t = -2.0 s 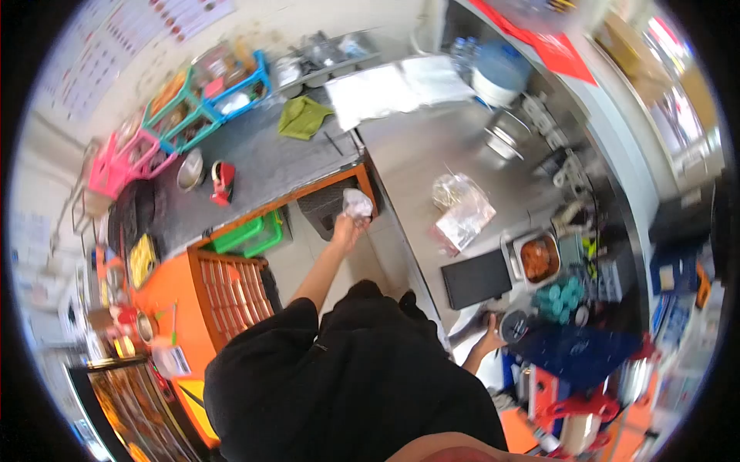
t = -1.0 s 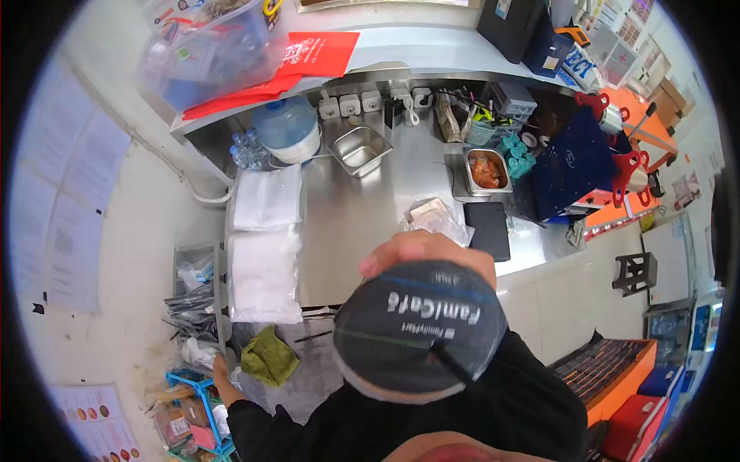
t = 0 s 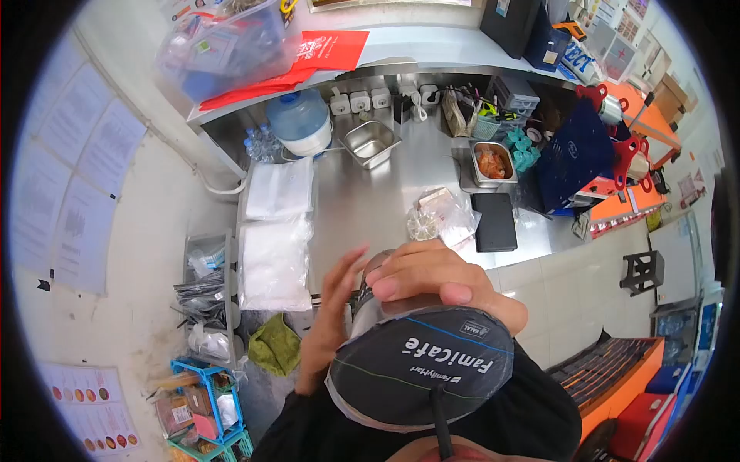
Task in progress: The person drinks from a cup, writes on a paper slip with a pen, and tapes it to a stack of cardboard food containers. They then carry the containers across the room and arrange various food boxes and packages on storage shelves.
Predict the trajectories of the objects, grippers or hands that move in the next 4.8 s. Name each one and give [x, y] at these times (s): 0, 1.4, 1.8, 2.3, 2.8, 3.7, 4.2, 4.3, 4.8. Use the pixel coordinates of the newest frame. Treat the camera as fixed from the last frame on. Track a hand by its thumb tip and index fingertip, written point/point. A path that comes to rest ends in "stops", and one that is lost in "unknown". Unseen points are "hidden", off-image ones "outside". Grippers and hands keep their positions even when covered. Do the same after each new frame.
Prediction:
FamiCafé plastic cup with straw: [414, 346] [433, 323] [440, 319] [445, 317] [433, 328] [636, 336] [675, 346] [675, 348] [688, 348]
left hand: [386, 325]/[357, 266] [408, 271]/[390, 230] [420, 280]/[399, 230] [412, 265]/[402, 226] [414, 271]/[393, 241] [614, 329]/[628, 302] [661, 351]/[670, 334] [662, 353]/[670, 337] [678, 356]/[686, 349]
right hand: [395, 328]/[406, 281] [416, 295]/[434, 248] [423, 289]/[440, 246] [434, 276]/[446, 247] [441, 323]/[457, 249] [653, 377]/[647, 372] [685, 359]/[686, 355] [685, 357]/[686, 355] [695, 341]/[698, 340]

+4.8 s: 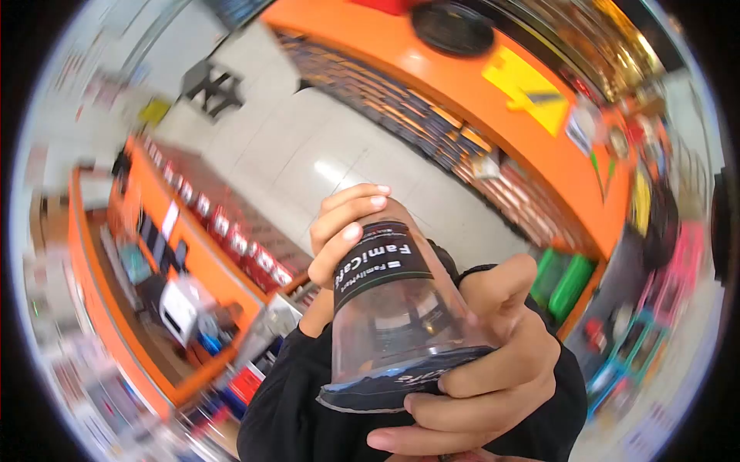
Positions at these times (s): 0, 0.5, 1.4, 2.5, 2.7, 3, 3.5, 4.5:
FamiCafé plastic cup with straw: [393, 312] [577, 248] [649, 207] [676, 269] [671, 263] [669, 265] [677, 270] [676, 252]
small yellow piece of food: hidden hidden hidden hidden hidden [628, 316] [676, 331] hidden
left hand: [413, 256]/[359, 226] [552, 243]/[567, 210] [649, 218]/[654, 203] [666, 285]/[674, 273] [660, 281]/[667, 267] [659, 283]/[666, 269] [667, 287]/[675, 274] [667, 270]/[673, 255]
right hand: [405, 428]/[394, 439] [600, 282]/[617, 253] [682, 267]/[685, 269] [627, 318]/[631, 320] [627, 316]/[630, 319] [627, 314]/[628, 320] [677, 333]/[675, 332] [622, 320]/[617, 317]

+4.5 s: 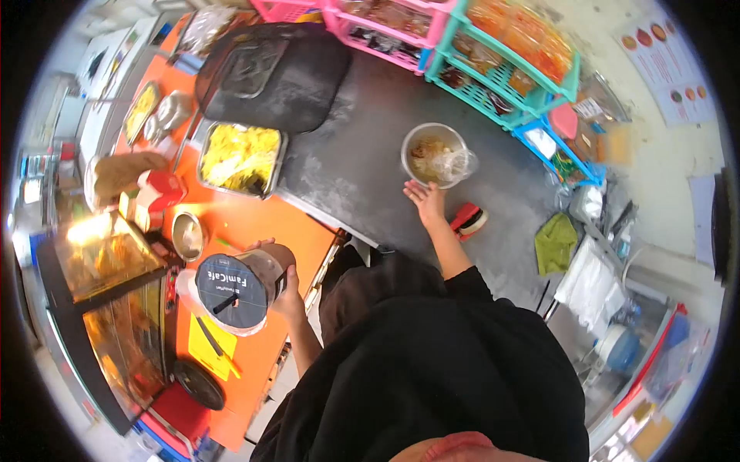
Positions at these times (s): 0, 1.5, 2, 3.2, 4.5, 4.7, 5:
FamiCafé plastic cup with straw: [243, 286] outside outside outside stops
steel bowl of food: [435, 156] outside outside stops
left hand: [289, 265]/[253, 259] outside outside outside outside outside outside
right hand: [430, 183]/[427, 180] outside outside outside [253, 453]/[254, 450] [238, 447]/[238, 445] [218, 444]/[220, 443]

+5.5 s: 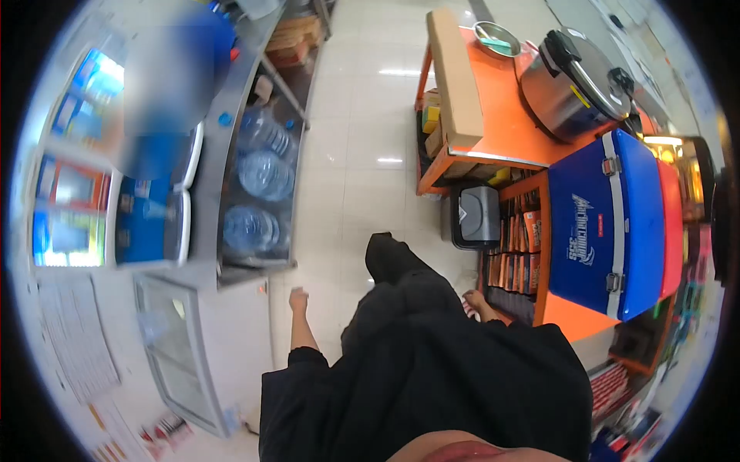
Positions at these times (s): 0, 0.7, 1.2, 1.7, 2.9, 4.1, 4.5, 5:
left hand: [308, 294]/[304, 291] [312, 98]/[310, 106] [325, 32]/[327, 34] [368, 7]/[368, 12] [361, 135]/[372, 149] [518, 388]/[511, 375] [542, 409]/[542, 405] [550, 458]/[548, 456]
right hand: [464, 295]/[462, 297] [380, 80]/[377, 80] [361, 127]/[360, 131] [400, 34]/[403, 35] [311, 204]/[315, 207] outside outside outside

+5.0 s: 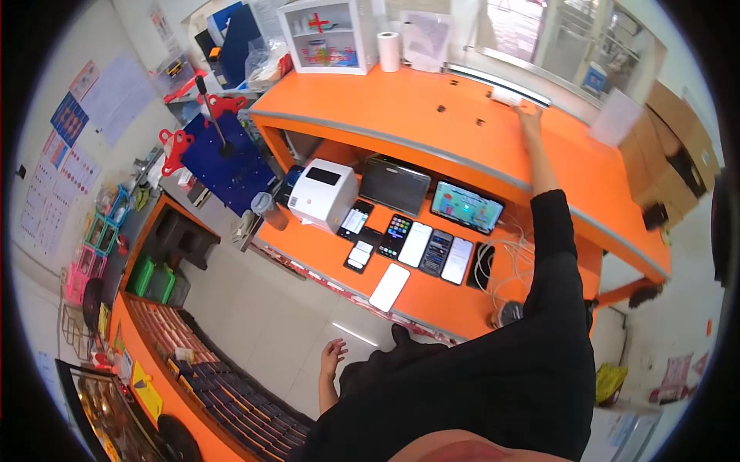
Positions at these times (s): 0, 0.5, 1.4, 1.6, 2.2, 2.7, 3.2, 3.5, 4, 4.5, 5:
white paper slip: [505, 97] [328, 156] [136, 268] [127, 253] [110, 231] [133, 220] stops
black pen: hidden hidden [153, 197] [153, 197] [153, 197] [153, 197] [153, 197] [152, 197] [145, 210] [135, 210] [141, 212]
left hand: [338, 345]/[340, 341] [253, 232]/[245, 214] [132, 258]/[135, 259] [123, 247]/[126, 247] [108, 228]/[110, 231] [128, 236]/[127, 230] [133, 227]/[133, 221] stops
right hand: [515, 107]/[536, 105] [327, 153]/[317, 117] [133, 258]/[140, 258] [122, 245]/[126, 245] [110, 220]/[112, 221] [135, 213]/[135, 213] [136, 209]/[134, 211] [146, 198]/[146, 194] [140, 208]/[138, 206] [128, 208]/[129, 209] [133, 217]/[134, 216]

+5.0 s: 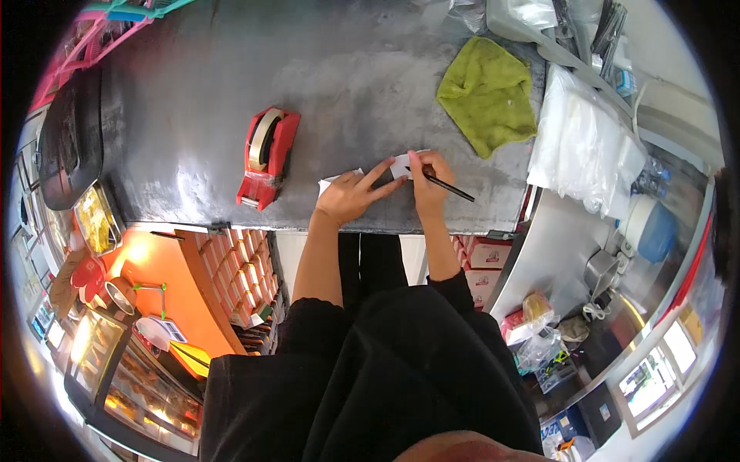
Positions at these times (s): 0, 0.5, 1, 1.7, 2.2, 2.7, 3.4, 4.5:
white paper slip: [372, 174] [375, 172] [375, 172] [382, 175] [354, 262] [201, 328] [174, 324] [273, 441]
black pen: [446, 186] [444, 186] [449, 187] [452, 143] [451, 147] [451, 147] [451, 147] hidden
left hand: [369, 188]/[402, 178] [370, 187]/[403, 177] [368, 185]/[404, 178] [367, 190]/[405, 180] [322, 273]/[315, 242] [200, 335]/[201, 324] [170, 330]/[183, 329] [278, 446]/[277, 440]
right hand: [412, 156]/[417, 167] [412, 156]/[418, 166] [422, 151]/[422, 163] [431, 153]/[434, 136] [379, 253]/[395, 232] [230, 260]/[245, 241] [245, 231]/[266, 214] [268, 442]/[247, 433]

